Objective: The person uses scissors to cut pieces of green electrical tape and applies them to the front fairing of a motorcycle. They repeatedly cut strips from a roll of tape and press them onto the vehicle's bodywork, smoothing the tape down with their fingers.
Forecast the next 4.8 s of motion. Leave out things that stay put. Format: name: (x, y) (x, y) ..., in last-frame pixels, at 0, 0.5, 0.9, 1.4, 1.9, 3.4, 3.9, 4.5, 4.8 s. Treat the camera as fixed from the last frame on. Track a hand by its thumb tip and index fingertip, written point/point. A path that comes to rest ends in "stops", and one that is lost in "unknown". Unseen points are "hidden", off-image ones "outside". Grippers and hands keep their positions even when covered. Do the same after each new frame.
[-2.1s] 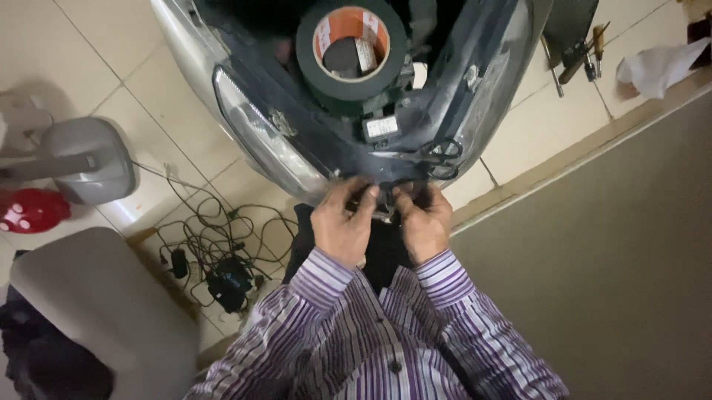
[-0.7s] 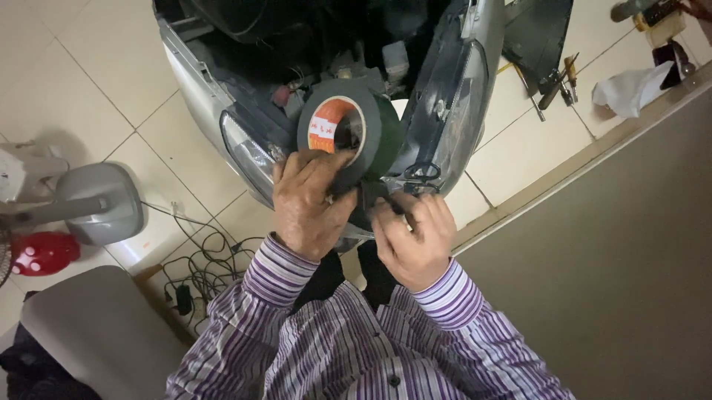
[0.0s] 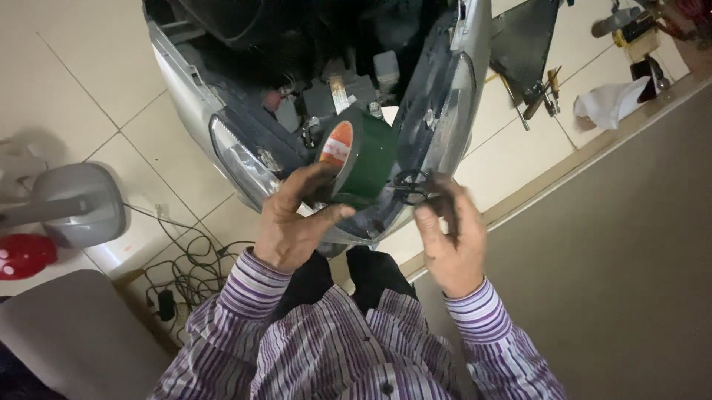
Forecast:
roll of green tape: (359, 154) (392, 163) (387, 156) (399, 139) (398, 137) stops
black-handled scissors: (405, 187) (405, 187) (405, 187) (405, 187) hidden (389, 223) (390, 217) stops
left hand: (360, 213)/(342, 166) (348, 220)/(336, 200) (352, 209)/(343, 208) (367, 179)/(359, 180) (367, 178)/(357, 177) (357, 186)/(353, 185) (357, 184)/(351, 182) stops
right hand: (422, 204)/(431, 180) (366, 217)/(381, 194) (383, 203)/(393, 196) (426, 185)/(432, 176) (409, 190)/(399, 181) (392, 248)/(384, 228) (395, 244)/(388, 230) (394, 241)/(384, 227) (391, 239)/(386, 223)

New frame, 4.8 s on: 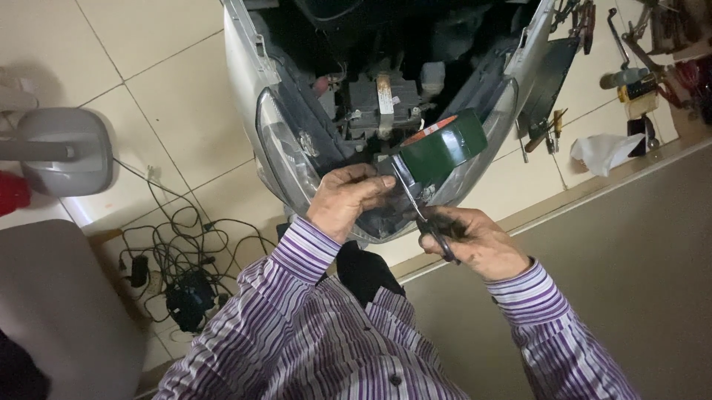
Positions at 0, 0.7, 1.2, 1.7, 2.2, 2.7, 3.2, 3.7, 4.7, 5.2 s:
roll of green tape: (442, 147) (445, 145) (443, 147) (435, 153) (431, 153) (422, 148) (426, 151) (420, 149) (361, 135) (361, 135)
black-handled scissors: (424, 219) (424, 216) (423, 216) (418, 207) (416, 211) (415, 209) (415, 211) (414, 210) (407, 211) (399, 201)
left hand: (399, 181)/(391, 178) (396, 183)/(388, 181) (401, 184)/(390, 183) (400, 189)/(394, 182) (397, 191)/(391, 181) (400, 192)/(393, 181) (396, 194)/(388, 181) (397, 190)/(387, 181) (384, 187)/(368, 182) (380, 191)/(370, 183)
right hand: (419, 242)/(412, 226) (425, 236)/(417, 238) (428, 245)/(422, 247) (413, 229)/(417, 237) (409, 233)/(412, 234) (416, 225)/(412, 235) (403, 228)/(416, 236) (407, 228)/(415, 231) (406, 228)/(413, 242) (397, 216)/(414, 227)

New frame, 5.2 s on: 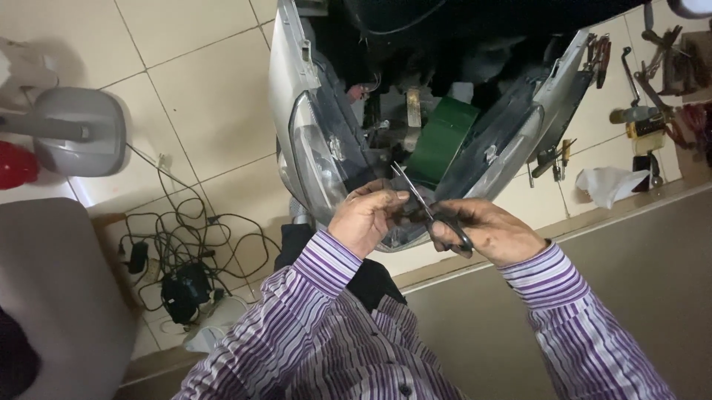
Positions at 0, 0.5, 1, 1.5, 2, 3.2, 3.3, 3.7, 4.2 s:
black-handled scissors: (429, 212) (428, 209) (429, 210) (428, 210) (428, 218) (466, 173) (458, 179) (446, 180) (423, 194)
short strip of green tape: (396, 187) (399, 189) (400, 190) (403, 194) (387, 197) (345, 252) (344, 255) (316, 262) (325, 262)
left hand: (404, 201)/(394, 192) (410, 199)/(397, 193) (408, 201)/(397, 193) (413, 208)/(404, 204) (396, 210)/(391, 198) (362, 258)/(358, 231) (353, 256)/(354, 236) (325, 242)/(338, 236) (327, 236)/(341, 240)
right hand: (424, 226)/(437, 239) (425, 223)/(442, 238) (422, 226)/(441, 240) (420, 225)/(433, 242) (407, 247)/(425, 236) (465, 209)/(479, 184) (450, 216)/(466, 199) (426, 208)/(445, 202) (324, 281)/(345, 249)

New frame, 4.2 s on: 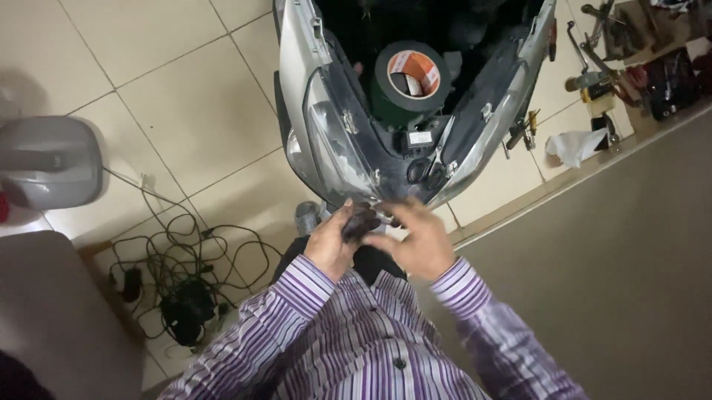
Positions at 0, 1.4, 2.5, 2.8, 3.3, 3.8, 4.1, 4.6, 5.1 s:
short strip of green tape: (356, 224) (410, 235) (352, 263) (353, 268) (397, 237) (396, 235) (397, 231) (388, 230) (382, 233)
left hand: (356, 198)/(366, 203) (408, 240)/(390, 234) (362, 266)/(349, 257) (364, 268)/(353, 259) (397, 245)/(392, 236) (407, 243)/(394, 226) (399, 239)/(387, 228) (400, 234)/(386, 223) (394, 231)/(381, 222)
right hand: (361, 239)/(375, 206) (424, 227)/(421, 216) (404, 213)/(397, 214) (416, 217)/(404, 218) (404, 239)/(400, 240) (403, 232)/(405, 230) (402, 224)/(405, 219) (424, 181)/(441, 167) (413, 181)/(439, 160)

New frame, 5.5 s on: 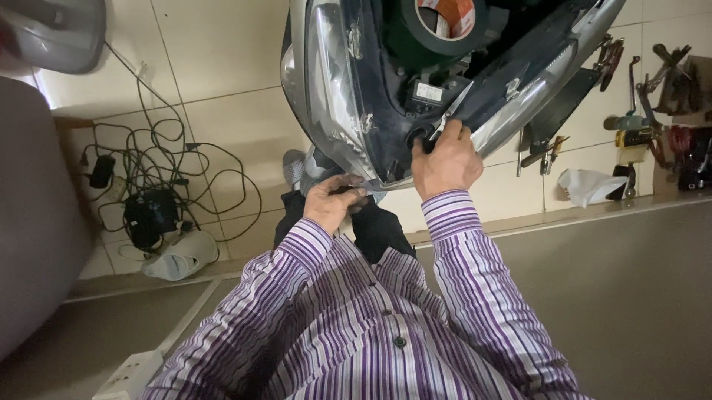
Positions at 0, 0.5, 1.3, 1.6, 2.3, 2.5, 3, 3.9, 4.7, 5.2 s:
black-handled scissors: (441, 122) (449, 120) (442, 148) (416, 153) (407, 134) (405, 134) (404, 127) (402, 132) (403, 146) (508, 266)
short strip of green tape: (358, 190) (353, 191) (354, 190) (352, 193) (345, 195) (342, 195) (344, 194) (351, 196) (349, 194) (372, 188)
left hand: (369, 193)/(361, 177) (364, 193)/(357, 178) (362, 197)/(356, 185) (359, 199)/(352, 190) (349, 203)/(342, 193) (345, 202)/(338, 192) (349, 202)/(340, 192) (362, 204)/(355, 193) (361, 202)/(354, 191) (375, 195)/(365, 184)
right hand: (416, 144)/(446, 133) (429, 132)/(460, 128) (429, 162)/(428, 154) (415, 165)/(422, 157) (397, 145)/(410, 148) (397, 146)/(411, 132) (392, 146)/(409, 142) (394, 146)/(408, 145) (395, 162)/(409, 161) (506, 268)/(507, 266)

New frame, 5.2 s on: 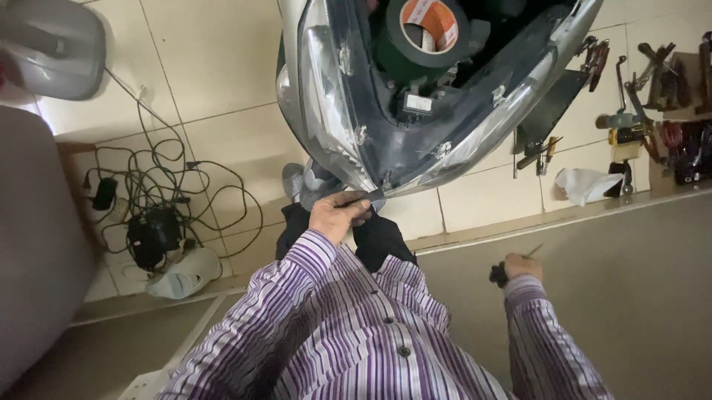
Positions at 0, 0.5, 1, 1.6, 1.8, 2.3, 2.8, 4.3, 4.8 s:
black-handled scissors: (510, 268) (408, 223) (392, 221) (378, 237) (373, 241) (392, 231) (387, 232) (389, 225) (391, 223)
left hand: (372, 204)/(362, 194) (387, 194)/(376, 184) (392, 193)/(382, 182) (377, 201)/(363, 193) (385, 202)/(374, 194) (368, 190)/(365, 181) (373, 192)/(370, 179) (384, 194)/(375, 181) (383, 193)/(377, 181)
right hand: (507, 270)/(508, 267) (410, 228)/(407, 213) (389, 217)/(386, 219) (375, 259)/(373, 239) (364, 259)/(373, 238) (371, 259)/(378, 232) (368, 257)/(376, 231) (372, 238)/(376, 226) (376, 234)/(379, 222)

